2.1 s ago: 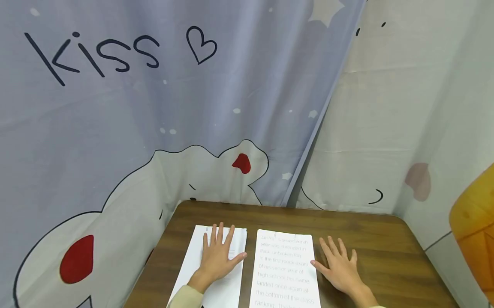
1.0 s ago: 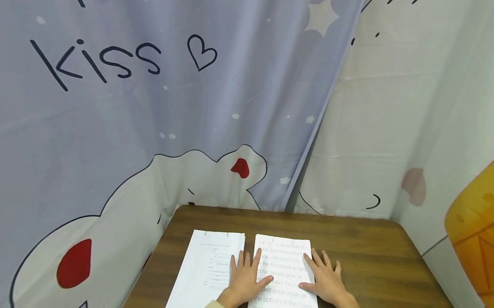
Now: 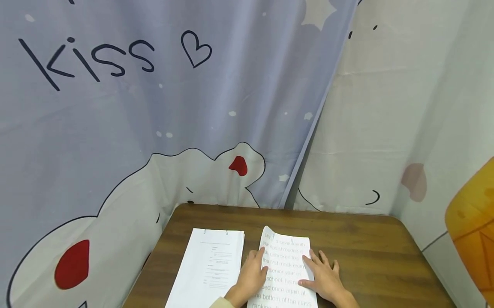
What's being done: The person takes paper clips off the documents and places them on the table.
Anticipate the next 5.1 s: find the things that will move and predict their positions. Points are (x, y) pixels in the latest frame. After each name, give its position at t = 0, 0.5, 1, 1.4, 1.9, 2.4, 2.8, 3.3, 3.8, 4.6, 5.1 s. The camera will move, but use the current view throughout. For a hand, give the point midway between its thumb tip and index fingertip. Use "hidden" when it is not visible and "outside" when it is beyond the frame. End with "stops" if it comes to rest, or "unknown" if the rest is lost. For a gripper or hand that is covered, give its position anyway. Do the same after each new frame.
blue paper clip: (293, 240) (293, 240) (298, 233) (300, 231) (299, 232) (302, 234) (301, 234) (302, 234) (302, 233) (304, 234) (310, 229)
right hand: (298, 267) (298, 265) (302, 235) (298, 229) (297, 232) (298, 235) (297, 234) (296, 233) (297, 233) (299, 233) (305, 228)

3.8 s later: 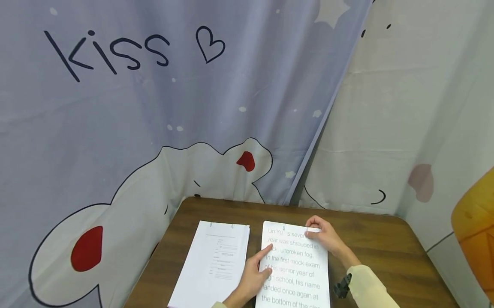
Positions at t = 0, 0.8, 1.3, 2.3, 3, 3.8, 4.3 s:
white document with large print: (294, 270) (295, 271) (294, 274) (283, 267) (280, 264) (285, 267) (288, 267)
blue paper clip: (307, 229) (309, 230) (315, 225) (329, 246) (326, 258) stops
blue paper clip: (283, 227) (286, 228) (284, 231) (272, 223) (270, 220) (275, 223) (279, 223)
left hand: (269, 255) (271, 256) (269, 258) (258, 250) (256, 247) (260, 251) (263, 251)
right hand: (302, 228) (304, 229) (310, 224) (325, 243) (323, 255) (325, 243) (319, 219)

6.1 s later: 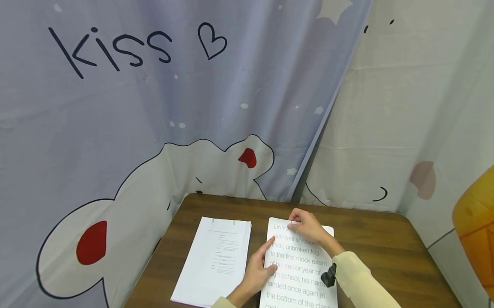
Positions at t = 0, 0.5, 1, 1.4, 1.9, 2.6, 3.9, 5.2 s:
white document with large print: (300, 268) (301, 270) (301, 271) (297, 268) (292, 269) (287, 267) (289, 268) (284, 264)
blue paper clip: (290, 222) (291, 222) (293, 218) (300, 215) (314, 216) (334, 227) (332, 253) (331, 255)
left hand: (273, 250) (273, 252) (273, 252) (270, 250) (265, 250) (261, 250) (263, 250) (263, 243)
right hand: (286, 223) (287, 220) (289, 216) (296, 213) (310, 214) (328, 226) (328, 251) (327, 254)

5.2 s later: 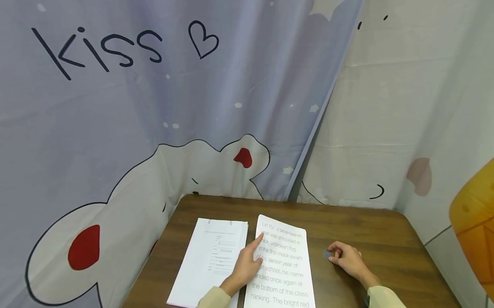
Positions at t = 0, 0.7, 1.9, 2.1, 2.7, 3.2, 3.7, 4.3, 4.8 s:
white document with small print: (211, 259) (211, 259) (211, 259) (211, 259) (211, 259) (211, 259) (217, 259) (210, 254) (222, 246)
green paper clip: (231, 223) (231, 223) (231, 223) (231, 223) (231, 223) (231, 223) (231, 223) (227, 213) (239, 196)
green paper clip: (209, 222) (209, 222) (209, 222) (209, 222) (209, 222) (209, 222) (209, 221) (209, 205) (213, 194)
left hand: (260, 244) (259, 249) (236, 236) (230, 237) (202, 237) (196, 238) (194, 241) (191, 230) (203, 223)

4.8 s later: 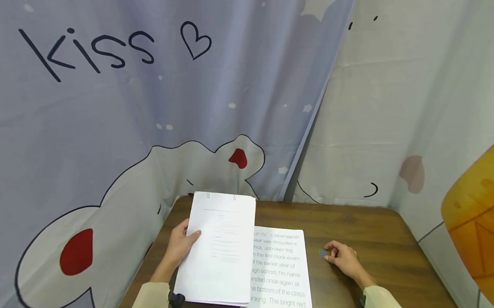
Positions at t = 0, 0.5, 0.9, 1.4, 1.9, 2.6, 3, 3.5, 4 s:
white document with small print: (218, 247) (247, 256) (267, 261) (279, 265) (284, 267) (287, 267) stops
green paper clip: (235, 197) (259, 207) (279, 215) (291, 221) (296, 222) (297, 223) (298, 222) (302, 216) (307, 218)
green paper clip: (208, 195) (232, 205) (252, 212) (263, 217) (267, 218) (268, 219) stops
left hand: (198, 225) (224, 235) (240, 239) (250, 238) (254, 241) (257, 245) stops
right hand: (321, 252) (318, 241) (306, 222) (296, 209) (291, 222) (292, 222) (293, 220) (297, 216) (302, 215)

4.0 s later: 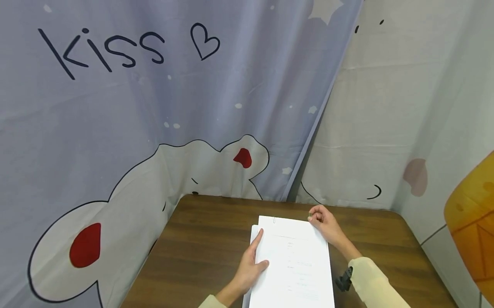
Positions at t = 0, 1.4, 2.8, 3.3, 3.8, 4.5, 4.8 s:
white document with small print: (293, 267) (283, 265) (283, 266) (286, 268) (290, 270) (296, 273) (299, 274)
green paper clip: (310, 217) (329, 240) (331, 252) (331, 254) (331, 254) hidden hidden
green paper clip: (274, 220) (263, 220) (263, 221) (266, 223) (271, 225) (278, 228) (281, 230)
left hand: (263, 244) (254, 244) (254, 245) (256, 247) (261, 250) (267, 252) (269, 253)
right hand: (306, 215) (325, 237) (327, 250) (323, 235) (312, 218) (293, 220) (289, 223)

